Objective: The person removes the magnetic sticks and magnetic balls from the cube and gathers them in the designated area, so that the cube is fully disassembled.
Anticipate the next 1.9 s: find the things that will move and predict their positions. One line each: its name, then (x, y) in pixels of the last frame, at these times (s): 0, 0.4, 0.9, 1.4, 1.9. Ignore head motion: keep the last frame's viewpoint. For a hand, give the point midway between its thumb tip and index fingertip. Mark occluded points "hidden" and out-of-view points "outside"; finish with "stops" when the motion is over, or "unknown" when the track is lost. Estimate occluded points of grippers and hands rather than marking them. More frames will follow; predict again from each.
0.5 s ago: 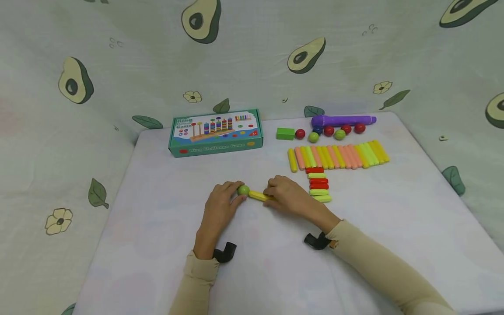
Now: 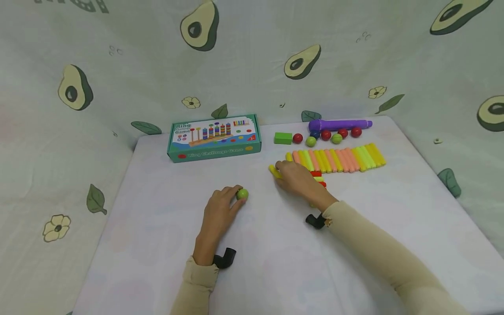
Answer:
yellow magnetic stick: (276, 173) (281, 169) (288, 163) stops
green magnetic ball: (243, 194) (243, 193) (253, 194) (293, 170) (356, 133)
left hand: (244, 196) (244, 196) (255, 196) (255, 196) (252, 200)
right hand: (278, 175) (283, 163) (256, 194) (296, 171) (360, 131)

